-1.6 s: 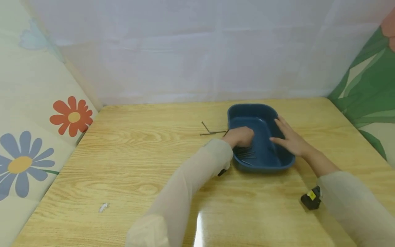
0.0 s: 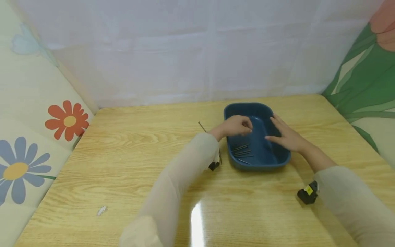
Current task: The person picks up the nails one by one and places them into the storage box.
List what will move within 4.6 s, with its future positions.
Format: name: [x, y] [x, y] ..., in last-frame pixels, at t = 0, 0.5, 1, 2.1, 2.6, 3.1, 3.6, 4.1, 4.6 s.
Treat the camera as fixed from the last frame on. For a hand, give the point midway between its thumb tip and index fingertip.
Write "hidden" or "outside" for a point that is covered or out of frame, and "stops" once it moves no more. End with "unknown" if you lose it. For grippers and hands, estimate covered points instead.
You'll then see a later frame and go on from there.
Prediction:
dark metal nail: [202, 127] [202, 127] [202, 127] [203, 130] [202, 127] [204, 125] [209, 126] [213, 124] [219, 123]
left hand: [256, 131] [242, 122] [227, 121] [205, 129] [202, 128] [205, 127] [213, 127] [217, 126] [223, 124]

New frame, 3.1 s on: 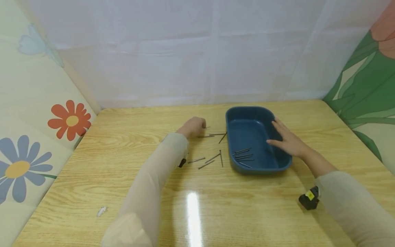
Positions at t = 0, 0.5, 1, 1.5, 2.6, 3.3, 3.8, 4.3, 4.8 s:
dark metal nail: [207, 128] [213, 128] [217, 127] [223, 126] [242, 125] [252, 132] [253, 140] [248, 144] [246, 147]
left hand: [207, 129] [215, 130] [219, 129] [226, 127] [244, 129] [253, 134] [254, 140] [251, 143] [249, 143]

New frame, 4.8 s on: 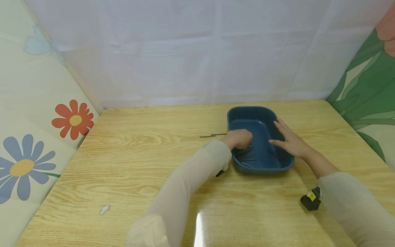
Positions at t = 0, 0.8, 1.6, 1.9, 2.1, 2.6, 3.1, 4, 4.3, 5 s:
left hand: [251, 144] [250, 144] [261, 139] [262, 135] [260, 133] [250, 131] [241, 129] [222, 133] [218, 133] [213, 136]

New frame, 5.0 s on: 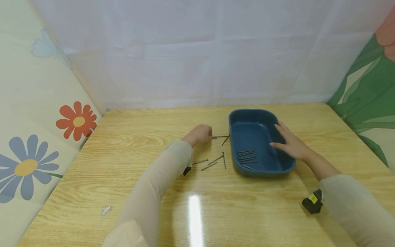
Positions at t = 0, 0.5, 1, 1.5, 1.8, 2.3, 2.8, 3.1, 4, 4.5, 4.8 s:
dark metal nail: [213, 138] [213, 139] [215, 138] [218, 136] [222, 136] [231, 131] [241, 129] [244, 130] [252, 134] [254, 140] [253, 144]
left hand: [214, 138] [214, 140] [216, 141] [221, 139] [225, 138] [233, 134] [241, 132] [244, 132] [253, 136] [254, 139] [253, 141]

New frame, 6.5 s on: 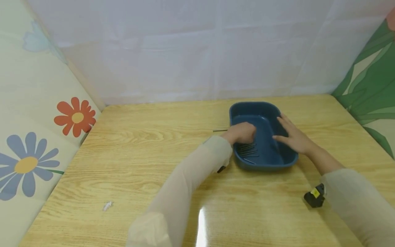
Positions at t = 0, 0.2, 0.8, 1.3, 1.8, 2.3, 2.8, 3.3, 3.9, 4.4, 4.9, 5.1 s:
dark metal nail: [201, 157] [201, 157] [201, 157] [201, 157] [201, 157] [201, 157] [201, 157] [201, 157] [205, 155] [207, 154] [214, 152] [216, 151]
left hand: [254, 139] [257, 138] [263, 132] [252, 128] [237, 129] [223, 139] [213, 149] [208, 154] [208, 157] [216, 153] [224, 148] [227, 145]

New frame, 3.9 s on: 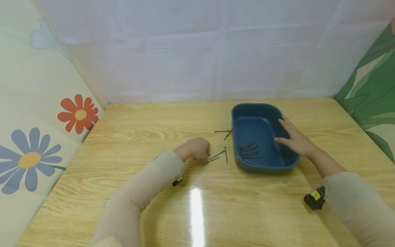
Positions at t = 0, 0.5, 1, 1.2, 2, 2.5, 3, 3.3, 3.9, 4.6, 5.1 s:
dark metal nail: [206, 155] [209, 154] [216, 152] [218, 152] [232, 142] [242, 138] [247, 138] [250, 138] [250, 141] [248, 144] [248, 144]
left hand: [209, 158] [218, 153] [225, 149] [228, 146] [244, 136] [254, 132] [260, 132] [262, 134] [260, 138] [254, 141] [253, 142]

